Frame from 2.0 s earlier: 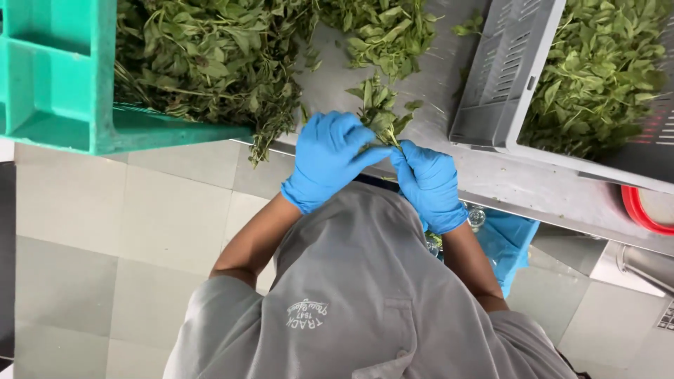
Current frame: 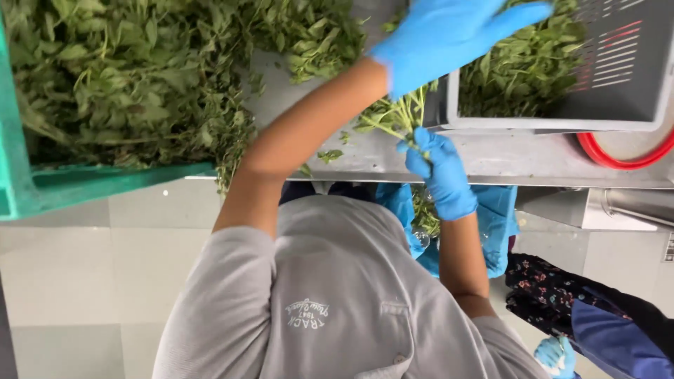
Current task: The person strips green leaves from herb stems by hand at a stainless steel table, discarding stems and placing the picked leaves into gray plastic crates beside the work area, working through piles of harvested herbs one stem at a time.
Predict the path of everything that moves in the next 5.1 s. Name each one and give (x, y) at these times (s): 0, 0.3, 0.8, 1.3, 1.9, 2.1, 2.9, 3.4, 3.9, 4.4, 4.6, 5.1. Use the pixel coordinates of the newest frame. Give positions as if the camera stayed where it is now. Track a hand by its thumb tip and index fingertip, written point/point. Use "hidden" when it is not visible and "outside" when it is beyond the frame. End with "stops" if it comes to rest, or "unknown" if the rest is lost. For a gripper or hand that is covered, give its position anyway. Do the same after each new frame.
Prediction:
bunch of leafy herb stems: (398, 118) (389, 124) (356, 159) (367, 150) (369, 174) (389, 198) (371, 170) (362, 163) (376, 168) (373, 141) (369, 136) (360, 135)
left hand: (543, 19)/outside (379, 127)/(391, 113) (357, 141)/(354, 134) (341, 143)/(348, 129) (352, 172)/(347, 160) (356, 191)/(360, 190) (342, 141)/(338, 116) (345, 146)/(341, 141) (334, 126)/(323, 127) (337, 146)/(328, 131) (360, 164)/(353, 146) (322, 138)/(322, 133)
right hand: (421, 132)/(404, 148) (394, 151)/(392, 154) (371, 154)/(372, 142) (392, 157)/(395, 149) (371, 171)/(367, 168) (384, 188)/(375, 181) (366, 178)/(361, 165) (365, 177)/(360, 151) (384, 181)/(353, 154) (380, 137)/(364, 134) (380, 126)/(364, 123) (370, 157)/(361, 142)

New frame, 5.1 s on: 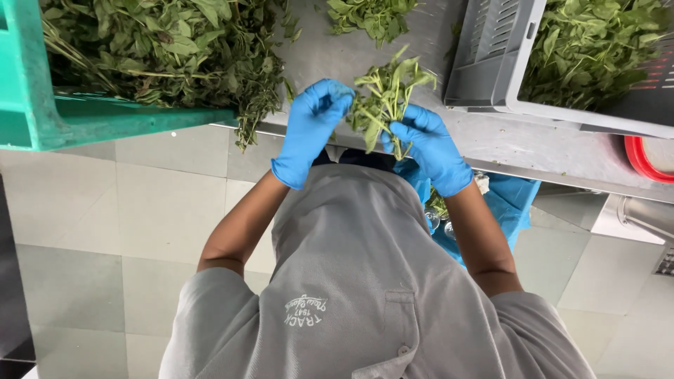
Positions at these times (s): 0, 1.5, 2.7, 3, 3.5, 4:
bunch of leafy herb stems: (390, 103) (397, 132) (381, 131) (431, 107) (399, 108) (393, 153)
left hand: (348, 101)/(349, 95) (371, 164)/(368, 178) (378, 161)/(394, 148) (384, 161)/(397, 151) (350, 94)/(352, 92) (386, 165)/(378, 157)
right hand: (395, 129)/(388, 111) (408, 163)/(403, 153) (397, 156)/(400, 142) (440, 150)/(443, 159) (415, 134)/(408, 129) (392, 174)/(384, 155)

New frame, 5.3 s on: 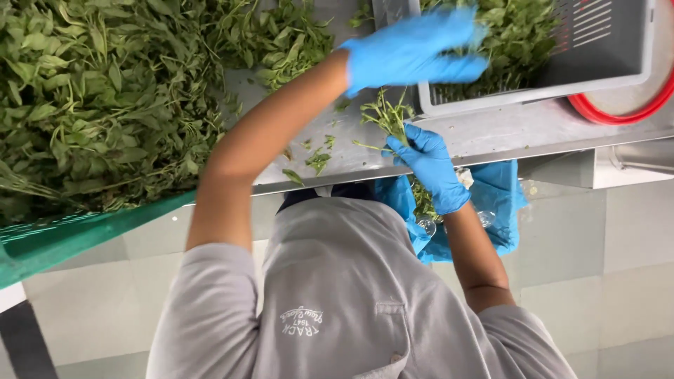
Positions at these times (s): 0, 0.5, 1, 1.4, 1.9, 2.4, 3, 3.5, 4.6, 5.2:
bunch of leafy herb stems: (388, 118) (367, 133) (342, 193) (410, 233) (415, 161) (422, 160) (524, 226) hidden hidden hidden
left hand: (470, 57)/(473, 39) (357, 136)/(364, 128) (354, 190)/(350, 186) (350, 252)/(332, 251) (367, 115)/(376, 96) unknown
right hand: (391, 142)/(387, 128) (375, 153)/(368, 134) (363, 192)/(359, 182) (431, 208)/(437, 208) (446, 162)/(443, 162) (446, 169)/(440, 167) (548, 234)/(541, 235) (453, 177)/(469, 169) (443, 167)/(451, 160) (310, 87)/(308, 77)

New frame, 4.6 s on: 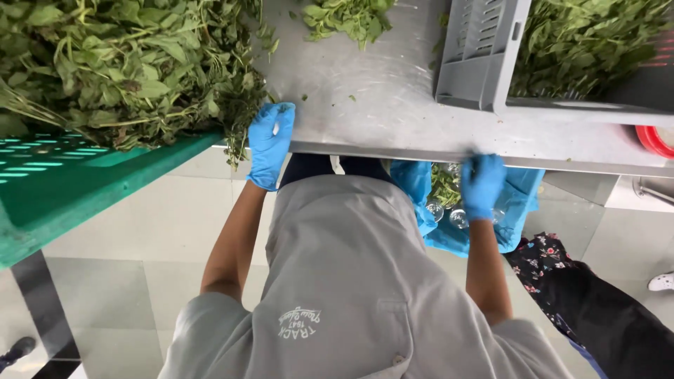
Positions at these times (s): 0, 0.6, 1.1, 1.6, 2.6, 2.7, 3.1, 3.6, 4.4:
small pile of herb sprigs: (348, 19) outside (344, 7) (355, 50) stops
leafy herb sprig: hidden hidden hidden hidden (371, 105) (375, 112) (355, 144) (370, 191) (415, 142)
left hand: (289, 112)/(288, 105) (317, 121)/(307, 102) (271, 136)/(261, 125) (321, 135)/(265, 79) (337, 119)/(327, 97) (342, 120)/(339, 104) (349, 145)/(354, 131) (357, 167)/(361, 169) (404, 166)/(435, 125)
right hand: (458, 164)/(468, 159) (336, 52)/(335, 39) (397, 6)/outside (405, 109)/(415, 80) (399, 113)/(403, 103) (410, 119)/(416, 106) (366, 153)/(360, 132) (372, 176)/(370, 169) (458, 140)/(459, 127)

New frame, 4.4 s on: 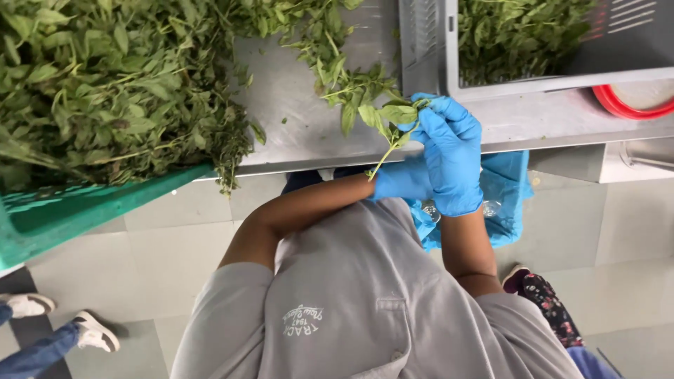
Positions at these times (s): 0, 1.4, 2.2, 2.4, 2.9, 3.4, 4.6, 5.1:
leafy herb sprig: (392, 124) (348, 194) hidden hidden hidden hidden hidden hidden
leafy herb sprig: hidden hidden hidden (391, 92) (375, 71) (349, 97) (467, 203) (513, 170)
left hand: (391, 156)/(412, 113) (348, 181)/(347, 178) outside outside (296, 123)/(296, 108) (339, 103)/(336, 102) (426, 149)/(419, 158) (476, 181)/(483, 163)
right hand: (430, 114)/(429, 102) (369, 172)/(370, 170) (423, 168)/(442, 145) (368, 116)/(372, 98) (383, 95)/(385, 81) (402, 127)/(395, 103) (498, 192)/(479, 202) (573, 193)/(541, 154)

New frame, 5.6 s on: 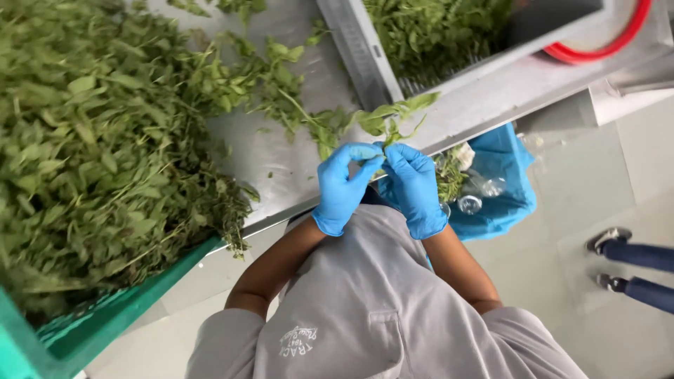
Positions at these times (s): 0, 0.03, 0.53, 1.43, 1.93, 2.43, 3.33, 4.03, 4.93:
leafy herb sprig: (392, 121) (383, 119) (328, 190) (336, 136) (516, 99) hidden hidden hidden hidden
leafy herb sprig: (324, 126) (324, 126) (324, 126) (324, 126) (324, 126) (324, 126) (313, 106) (299, 119) (314, 151)
left hand: (377, 159)/(372, 153) (373, 161)/(367, 155) (325, 203)/(316, 199) (310, 161)/(301, 148) (354, 184)/(357, 184) outside (256, 157)/(254, 144) (306, 137)/(300, 139) (291, 167)/(289, 158)
right hand: (392, 152)/(380, 148) (386, 150)/(375, 146) (341, 203)/(339, 201) (342, 133)/(325, 130) (518, 104)/(516, 95) (473, 166)/(531, 155) (317, 104)/(320, 99) (362, 120)/(329, 134) (335, 157)/(330, 148)

